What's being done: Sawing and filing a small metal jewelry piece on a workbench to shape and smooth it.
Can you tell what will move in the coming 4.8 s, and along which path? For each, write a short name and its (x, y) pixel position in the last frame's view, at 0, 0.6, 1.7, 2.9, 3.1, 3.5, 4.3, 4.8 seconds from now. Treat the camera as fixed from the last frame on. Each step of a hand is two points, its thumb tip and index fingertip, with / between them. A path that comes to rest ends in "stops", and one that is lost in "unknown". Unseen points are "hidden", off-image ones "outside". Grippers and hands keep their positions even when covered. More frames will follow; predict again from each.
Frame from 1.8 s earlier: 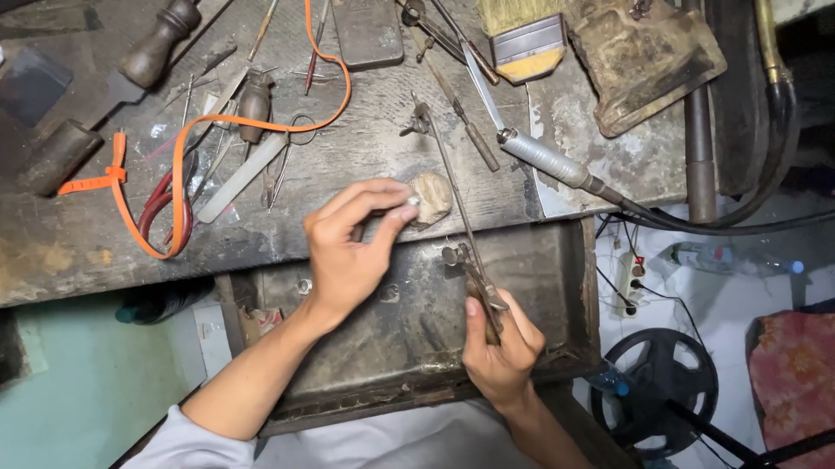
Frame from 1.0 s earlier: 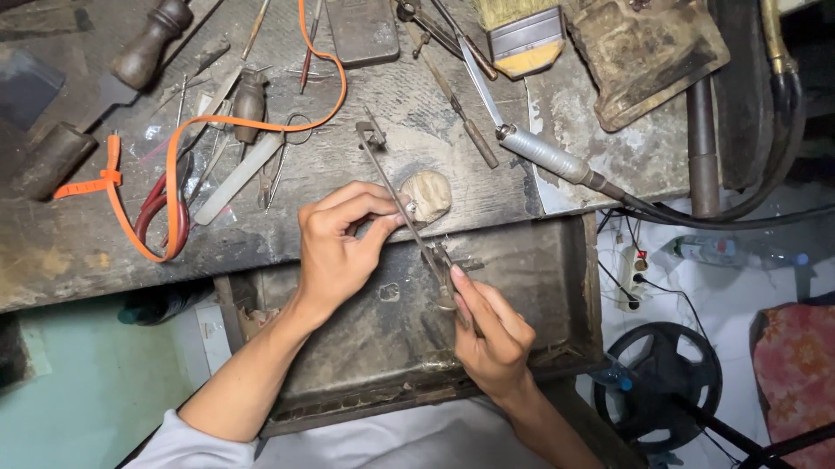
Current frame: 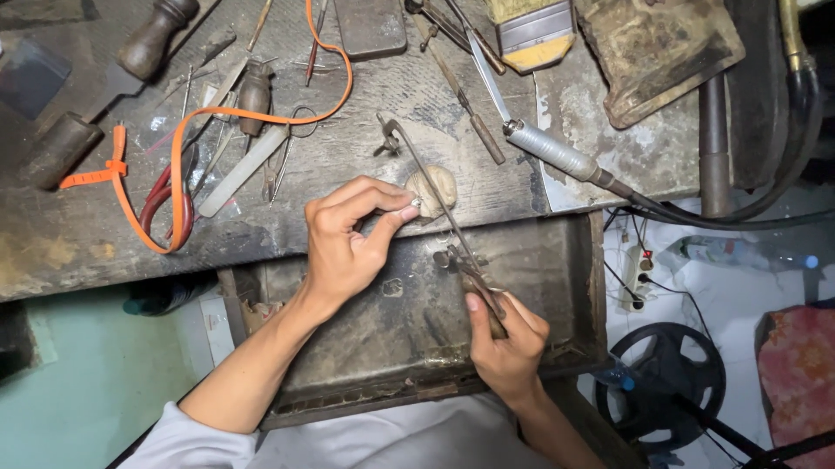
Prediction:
jeweler's saw with wooden handle: (468, 255) (483, 258) (500, 253) (508, 261) (507, 253) (506, 257) (509, 263) (507, 243)
right hand: (471, 298)/(473, 288) (471, 296)/(478, 270) (479, 300)/(483, 269) (488, 313)/(485, 280) (486, 304)/(482, 273) (489, 310)/(483, 276) (493, 318)/(485, 286) (482, 294)/(481, 263)

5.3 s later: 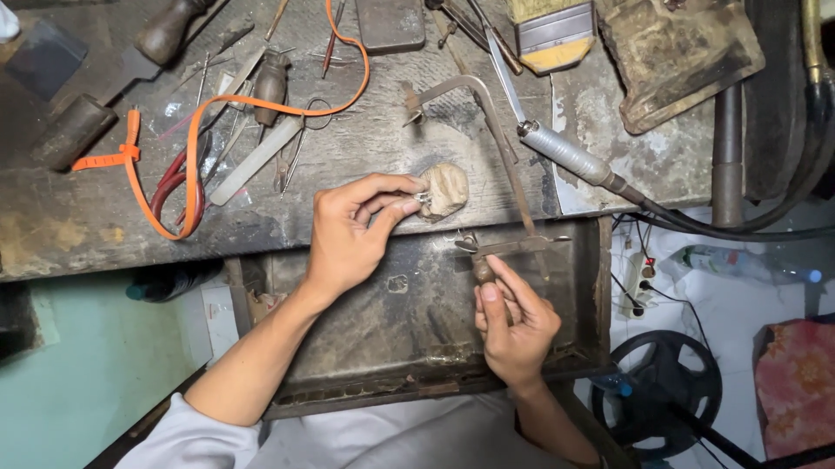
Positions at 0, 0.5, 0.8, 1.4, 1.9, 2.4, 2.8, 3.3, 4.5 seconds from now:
jeweler's saw with wooden handle: (518, 244) (509, 245) (499, 241) (493, 240) (512, 244) (516, 247) (520, 256) (523, 257) (525, 266)
right hand: (486, 287)/(495, 259) (478, 286)/(484, 262) (470, 278)/(471, 255) (467, 278)/(475, 253) (481, 295)/(485, 261) (487, 301)/(490, 266) (492, 310)/(493, 274) (496, 311)/(499, 276) (499, 319)/(498, 284)

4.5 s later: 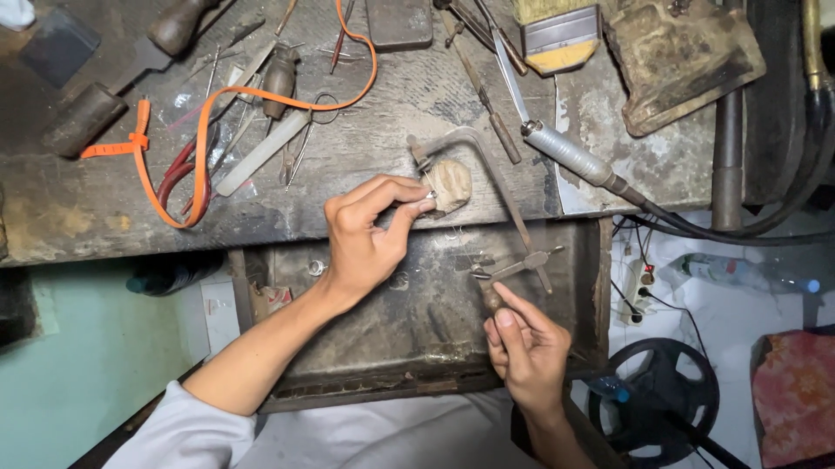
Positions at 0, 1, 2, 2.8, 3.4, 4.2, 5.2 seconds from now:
jeweler's saw with wooden handle: (526, 263) (588, 205) (482, 36) (494, 41) stops
small silver ring: (431, 195) (427, 189) (410, 184) (406, 194) (416, 199) (419, 211) (457, 208)
wide brush with yellow base: (557, 25) (557, 25) (557, 25) (557, 25) (616, 38) (572, 147) (573, 70)
left hand: (424, 197)/(424, 197) (425, 197)/(426, 197) (400, 191)/(409, 176) (398, 190)/(414, 174) (424, 218)/(421, 182) (417, 219)/(424, 192) (449, 214)/(448, 194)
right hand: (499, 315)/(499, 281) (635, 209)/(653, 192) (498, 100)/(494, 56) (530, 60)/(600, 12) (639, 56)/outside (583, 154)/(672, 112) (453, 215)/(469, 193)

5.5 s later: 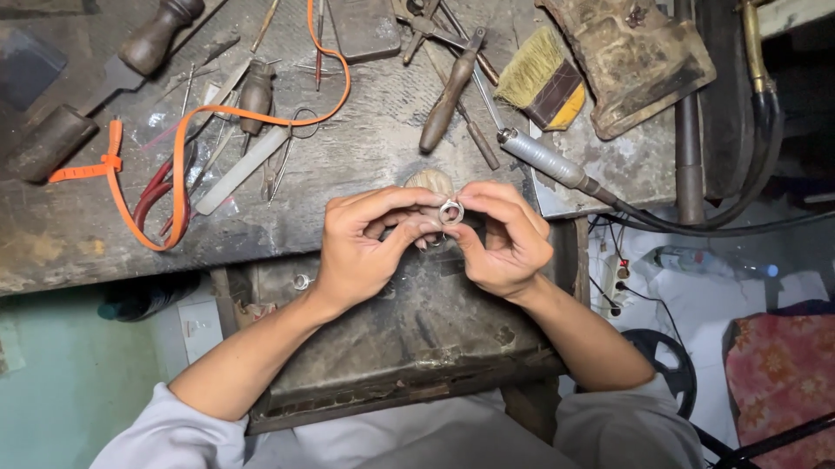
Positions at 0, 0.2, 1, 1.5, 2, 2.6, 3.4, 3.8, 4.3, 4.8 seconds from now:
small silver ring: (450, 212) (450, 213) (452, 216) (446, 217) (448, 219) (446, 219) (421, 195) (410, 185) (406, 181) (414, 183)
slim metal hand file: (467, 120) (467, 120) (467, 120) (467, 120) (467, 120) (467, 120) (467, 120) (467, 120) (438, 75) (475, 165)
left hand: (433, 216)/(434, 204) (432, 215)/(433, 203) (433, 215)/(437, 203) (432, 215)/(438, 206) (442, 224)/(442, 207) (442, 219)/(446, 209) (424, 200)/(422, 181) (416, 194)/(412, 171) (410, 194)/(406, 166) (419, 191)/(417, 166)
right hand: (444, 221)/(462, 198) (444, 219)/(462, 200) (444, 223)/(459, 204) (440, 221)/(457, 204) (442, 219)/(463, 207) (443, 216)/(461, 208) (473, 172)/(472, 170) (495, 111)/(486, 97) (458, 114)/(464, 116) (500, 209)/(486, 176)

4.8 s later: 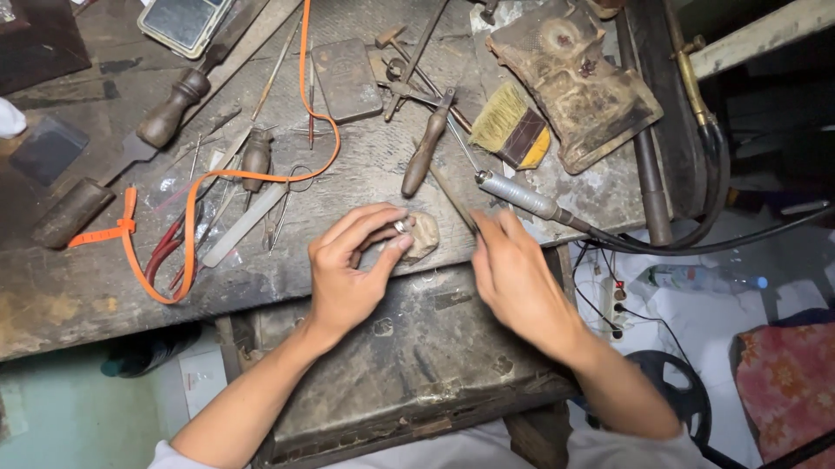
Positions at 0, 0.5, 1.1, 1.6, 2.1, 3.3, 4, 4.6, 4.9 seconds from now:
small silver ring: (401, 227) (440, 220) stops
slim metal hand file: (457, 206) (473, 254) (463, 266) (456, 243) (455, 243) (467, 255) (465, 258) (466, 250) (465, 261)
left hand: (406, 234)/(402, 212) (443, 231)/(444, 215) (440, 229)/(444, 214) stops
right hand: (482, 244)/(467, 215) (485, 307)/(489, 280) (474, 311)/(479, 292) (476, 289)/(467, 273) (475, 291)/(466, 274) (488, 300)/(482, 283) (485, 301)/(481, 286) (485, 293)/(479, 273) (487, 302)/(482, 282)

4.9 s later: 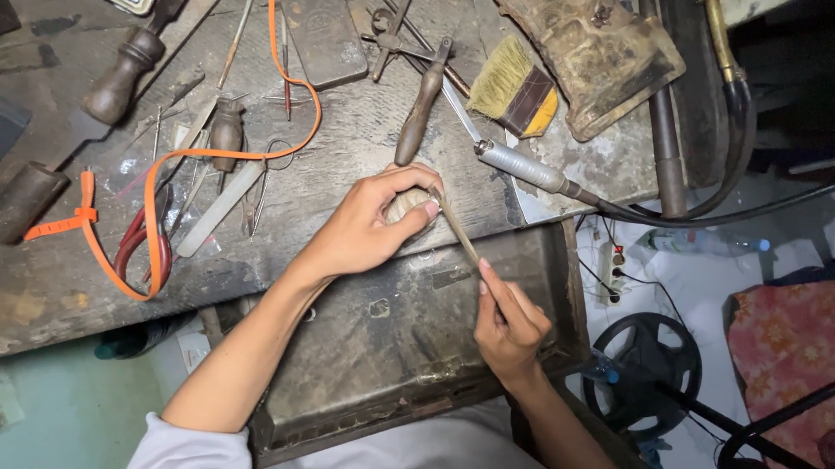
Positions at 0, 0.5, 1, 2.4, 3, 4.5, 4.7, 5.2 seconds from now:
slim metal hand file: (463, 240) (453, 222) (453, 220) (458, 227) (469, 241) (456, 236) (445, 216) (440, 200)
right hand: (487, 283)/(481, 263) (481, 269)/(469, 256) (483, 269)/(471, 253) (488, 276)/(475, 256) (498, 281)/(489, 265) (476, 286)/(467, 267) (473, 271)/(460, 252) (466, 259)/(454, 238)

